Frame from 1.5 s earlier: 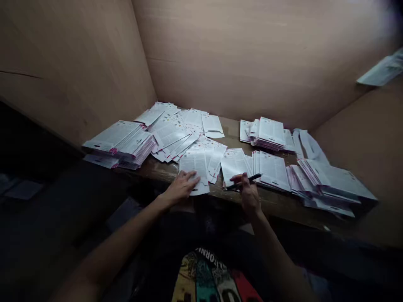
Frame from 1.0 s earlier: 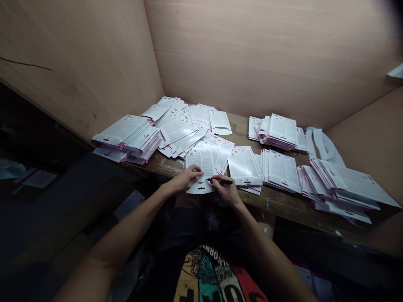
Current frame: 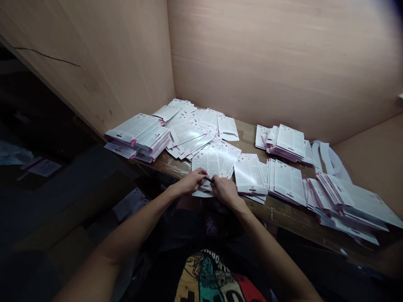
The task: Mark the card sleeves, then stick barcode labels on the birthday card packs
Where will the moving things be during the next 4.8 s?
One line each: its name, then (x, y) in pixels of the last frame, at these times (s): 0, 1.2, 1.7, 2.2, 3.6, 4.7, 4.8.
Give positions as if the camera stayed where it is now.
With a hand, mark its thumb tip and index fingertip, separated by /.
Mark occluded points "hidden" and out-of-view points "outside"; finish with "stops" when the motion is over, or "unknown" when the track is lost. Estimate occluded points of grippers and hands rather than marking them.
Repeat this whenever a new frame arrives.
black pen-like tool: (210, 180) (215, 183) (264, 185) (260, 187) hidden (279, 203) (279, 202)
white card sleeve: (205, 174) (203, 173) (249, 176) (254, 170) hidden hidden hidden
small stack of white and pink card sleeves: (251, 176) (251, 176) (249, 177) (255, 172) (281, 180) (248, 126) (248, 127)
left hand: (202, 183)/(210, 182) (197, 193)/(206, 187) (240, 177)/(235, 173) (255, 173)/(252, 170) (277, 199)/(273, 181) (247, 126)/(241, 124) unknown
right hand: (212, 184)/(213, 183) (214, 187)/(217, 179) (265, 189)/(263, 179) (261, 191)/(260, 180) unknown

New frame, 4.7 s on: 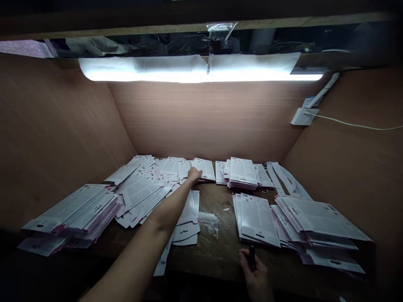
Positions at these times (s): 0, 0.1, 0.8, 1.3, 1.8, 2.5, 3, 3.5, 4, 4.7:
black pen-like tool: (253, 257) (252, 256) (248, 255) (239, 248) (237, 256) (222, 250) (222, 281) (221, 270) (220, 261) (257, 263)
white card sleeve: (185, 170) (184, 170) (178, 164) (204, 243) (210, 241) (210, 242) (211, 244) (213, 250) (211, 245) hidden
white card sleeve with pink arrow sticker: (164, 252) (164, 252) (164, 252) (164, 252) (164, 252) (164, 252) (164, 252) (164, 252) (164, 252) (205, 258)
right hand: (239, 253)/(237, 252) (240, 254)/(238, 253) (236, 253)/(234, 252) (233, 247)/(234, 251) (224, 255)/(224, 257) (219, 257)/(222, 261) (220, 300)/(218, 285) (222, 299)/(215, 291) (220, 268)/(222, 260) (254, 254)/(244, 257)

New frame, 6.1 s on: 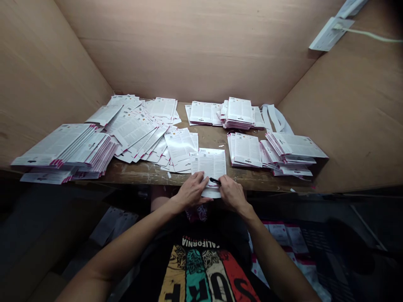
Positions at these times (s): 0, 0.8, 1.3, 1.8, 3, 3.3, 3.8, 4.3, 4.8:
black pen-like tool: (215, 181) (222, 190) (220, 181) (214, 179) (239, 165) (237, 180) (233, 184) (243, 180) (215, 198)
white card sleeve: (179, 147) (179, 147) (179, 147) (178, 146) (209, 174) stops
left hand: (212, 202)/(209, 181) (211, 204)/(210, 183) (208, 183)/(212, 180) (167, 148)/(161, 140) (206, 185)/(206, 171) (207, 188)/(209, 174) (207, 188)/(211, 177) (207, 188)/(211, 178) (209, 208)/(208, 183)
right hand: (221, 186)/(218, 185) (220, 210)/(217, 195) (221, 184)/(222, 177) (214, 183)/(213, 175) (232, 164)/(228, 167) (230, 175)/(226, 180) (224, 183)/(222, 186) (227, 180)/(223, 186) (216, 203)/(215, 202)

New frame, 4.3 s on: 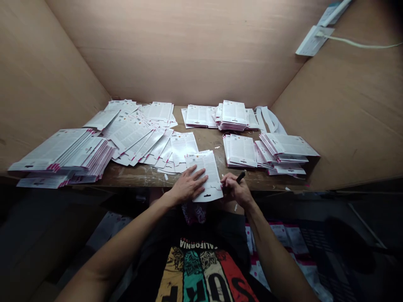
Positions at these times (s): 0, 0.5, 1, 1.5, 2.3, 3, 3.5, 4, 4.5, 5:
black pen-like tool: (238, 180) (212, 197) (214, 182) (215, 188) (225, 179) (225, 169) (219, 206) (213, 182) (213, 179) (214, 175)
white card sleeve: (183, 149) (183, 149) (183, 149) (171, 169) (200, 169) (201, 168) (200, 169) stops
white card sleeve: hidden hidden hidden hidden hidden hidden hidden (170, 150) (158, 151) (166, 166)
left hand: (204, 188)/(208, 178) (206, 207)/(205, 183) (204, 187)/(206, 181) (164, 189)/(171, 175) (202, 193)/(201, 180) (203, 193)/(201, 179) (202, 200)/(199, 174) (198, 186)/(200, 183) (171, 185)/(166, 166) (169, 189)/(175, 178)
right hand: (223, 180)/(219, 185) (212, 202)/(212, 202) (212, 185)/(214, 179) (220, 187)/(213, 176) (217, 176)/(216, 178) (218, 175)/(215, 177) (209, 209)/(209, 204) (211, 185)/(213, 181) (211, 180)/(215, 173) (212, 178)/(216, 172)

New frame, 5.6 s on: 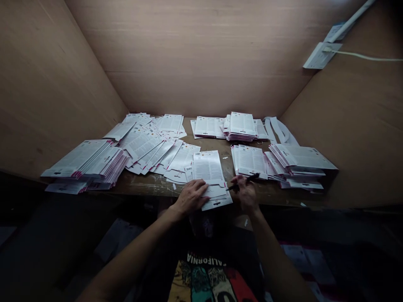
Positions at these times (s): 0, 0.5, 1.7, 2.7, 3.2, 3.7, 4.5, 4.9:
black pen-like tool: (244, 181) (232, 185) (220, 202) (213, 183) hidden hidden (227, 182) (237, 180)
white card sleeve: (208, 173) (207, 173) (208, 179) (205, 178) (217, 171) (219, 168) (206, 122) (207, 124)
white card sleeve: (186, 159) (186, 159) (186, 159) (186, 159) (186, 159) (186, 159) (186, 159) (190, 168)
right hand: (237, 177)/(230, 183) (221, 184)/(220, 186) (220, 206)/(218, 194) (211, 192)/(219, 186) (222, 178)/(224, 171) unknown

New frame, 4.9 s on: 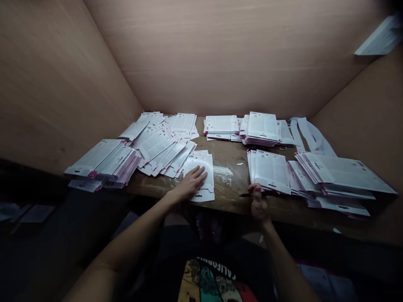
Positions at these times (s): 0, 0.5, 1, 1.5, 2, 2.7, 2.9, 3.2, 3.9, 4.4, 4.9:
black pen-like tool: (253, 194) (237, 200) (241, 202) hidden hidden (217, 209) (229, 206) (234, 201) (221, 200) stops
white card sleeve: (201, 177) (211, 192) (210, 192) (209, 193) (211, 193) (212, 190) (224, 189) (227, 184) (223, 182) stops
white card sleeve: hidden (198, 176) (198, 176) (198, 176) (198, 176) (198, 176) (199, 188) (193, 201) (188, 197) (186, 198) (187, 203)
left hand: (203, 185)/(208, 176) (214, 207)/(219, 186) (215, 208)/(218, 188) (213, 207)/(218, 187) (211, 225)/(213, 200) (208, 197)/(213, 183) (205, 196)/(204, 177) (196, 230)/(194, 194) (199, 224)/(199, 192) stops
right hand: (253, 188)/(245, 191) (227, 199)/(226, 202) (232, 198)/(228, 199) (223, 203)/(220, 203) (223, 217)/(223, 213) (218, 209)/(219, 196) (228, 210)/(230, 199) (233, 203)/(234, 193) (210, 200)/(208, 202) (207, 204)/(205, 203) (207, 202)/(205, 203)

